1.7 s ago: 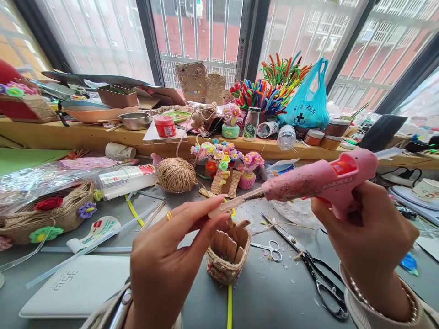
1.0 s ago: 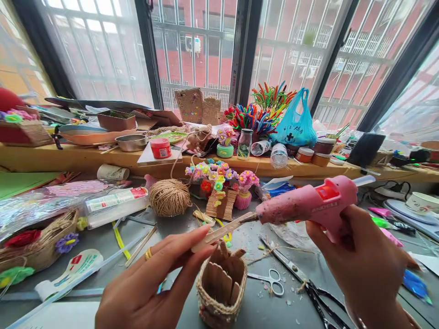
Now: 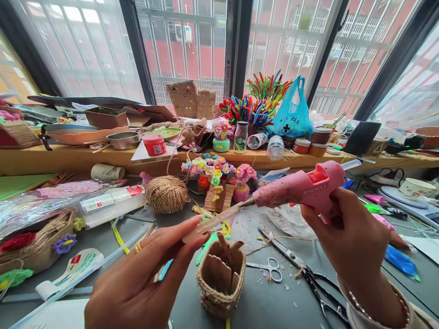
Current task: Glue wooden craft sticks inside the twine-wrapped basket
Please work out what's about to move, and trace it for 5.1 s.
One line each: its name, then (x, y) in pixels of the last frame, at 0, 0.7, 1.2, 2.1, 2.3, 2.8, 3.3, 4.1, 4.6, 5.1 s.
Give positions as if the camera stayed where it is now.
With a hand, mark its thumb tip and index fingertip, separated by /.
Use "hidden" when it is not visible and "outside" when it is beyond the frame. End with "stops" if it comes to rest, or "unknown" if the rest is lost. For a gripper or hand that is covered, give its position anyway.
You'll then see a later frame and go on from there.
pink hot glue gun: (305, 188) (304, 184) (319, 196) (308, 189) (309, 194) (297, 208) (295, 209) (295, 208) (298, 208) (299, 207)
wooden craft stick: (211, 223) (211, 220) (233, 233) (232, 234) (232, 236) (227, 248) (227, 248) (227, 247) (227, 246) (227, 243)
left hand: (198, 236)/(196, 220) (190, 236)/(183, 220) (218, 243)/(221, 225) (214, 239)/(220, 224) (215, 246)/(213, 212) (223, 255)/(208, 213) (224, 256)/(212, 214) (222, 253)/(211, 212) stops
right hand: (306, 200)/(317, 199) (309, 197)/(317, 194) (308, 211)/(325, 211) (300, 204)/(319, 202) (301, 208)/(320, 210) (298, 222)/(313, 220) (298, 223)/(310, 221) (297, 221)/(309, 221) (300, 221)/(313, 220) (301, 221)/(313, 223)

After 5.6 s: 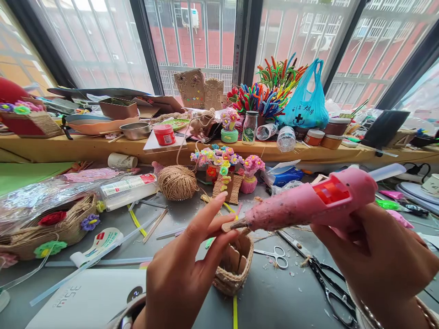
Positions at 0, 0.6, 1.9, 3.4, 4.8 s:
pink hot glue gun: (316, 202) (318, 200) (287, 212) (295, 237) (295, 237)
wooden craft stick: (237, 225) (237, 224) hidden (258, 254) outside
right hand: (318, 215)/(329, 206) (320, 215)/(321, 200) (284, 218)/(295, 220) (272, 259)/(268, 256) (276, 304)/(241, 278)

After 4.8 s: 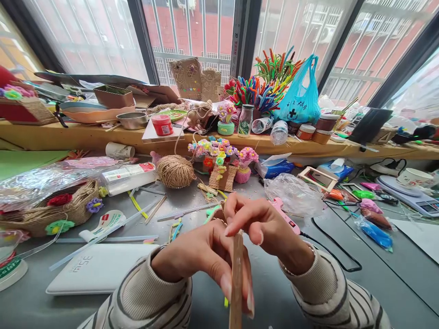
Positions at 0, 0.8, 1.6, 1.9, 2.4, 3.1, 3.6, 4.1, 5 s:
wooden craft stick: (237, 279) (257, 214) (233, 218) (232, 221) (230, 229) (229, 232) stops
small twine-wrapped basket: (218, 218) (218, 218) (222, 227) (222, 227) (218, 225) (219, 227) stops
left hand: (235, 301)/(243, 299) (219, 213)/(218, 220) (223, 245)/(221, 223) (222, 247)/(221, 224) (225, 246)/(223, 227) (226, 247)/(222, 231) stops
right hand: (253, 246)/(229, 232) (273, 189)/(263, 189) (241, 213)/(238, 209) (236, 221)/(234, 215) (235, 227)/(232, 225) (238, 228)/(231, 229) (239, 226)/(231, 228) (239, 226)/(231, 228) (237, 228)/(239, 238)

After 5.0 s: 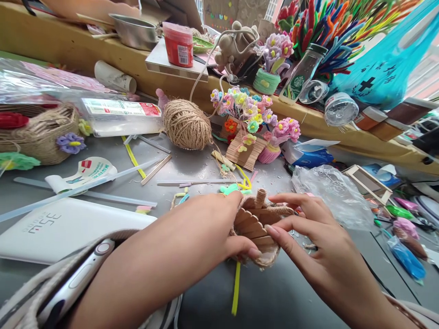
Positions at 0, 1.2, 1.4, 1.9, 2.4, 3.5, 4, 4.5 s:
small twine-wrapped basket: (257, 231) (268, 242) (272, 244) (259, 246) (258, 240) (263, 238) stops
left hand: (253, 252)/(244, 221) (253, 260)/(271, 222) (240, 251)/(277, 213) (232, 249)/(262, 221) (239, 247)/(258, 214) (247, 247)/(259, 210) (253, 252)/(262, 213) (250, 249)/(264, 211)
right hand: (274, 229)/(271, 241) (296, 245)/(287, 250) (305, 251)/(291, 246) (288, 261)/(279, 255) (287, 258)/(277, 238) (284, 261)/(268, 234) (263, 259)/(264, 228) (257, 257)/(260, 227)

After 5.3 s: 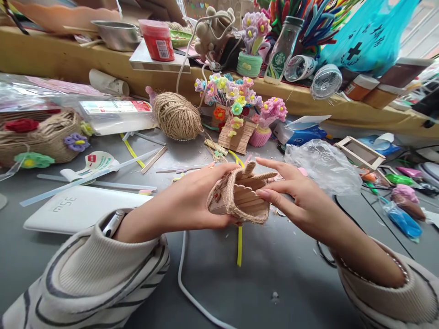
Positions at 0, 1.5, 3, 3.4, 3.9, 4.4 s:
left hand: (233, 215)/(247, 172) (235, 210)/(239, 177) (238, 209)/(242, 172) stops
right hand: (260, 191)/(250, 198) (235, 234)/(240, 183) (224, 230)/(232, 180) (222, 227)/(229, 179) (221, 221)/(229, 177) (224, 224)/(233, 173)

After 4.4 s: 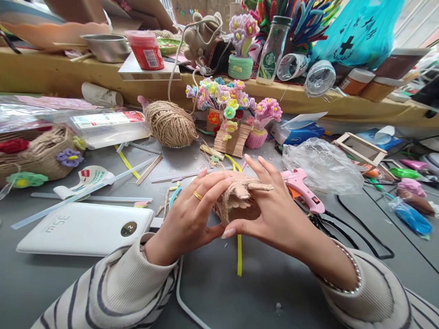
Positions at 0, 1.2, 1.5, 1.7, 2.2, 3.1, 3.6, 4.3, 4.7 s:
small twine-wrapped basket: (239, 200) (238, 202) (241, 205) (241, 207) (244, 213) (224, 192) (232, 236) stops
left hand: (236, 219)/(235, 182) (237, 221)/(229, 179) (234, 225)/(230, 182) (234, 227)/(232, 183) (227, 230)/(234, 184) (229, 203)/(215, 170) (209, 172)/(209, 156) (196, 188)/(187, 172) (241, 183)/(238, 165)
right hand: (219, 237)/(228, 181) (259, 188)/(252, 193) (250, 196)/(253, 203) (253, 197)/(254, 206) (256, 203)/(252, 213) (272, 173)/(266, 180) (257, 236)/(250, 225) (248, 240)/(245, 224) (249, 244)/(246, 229)

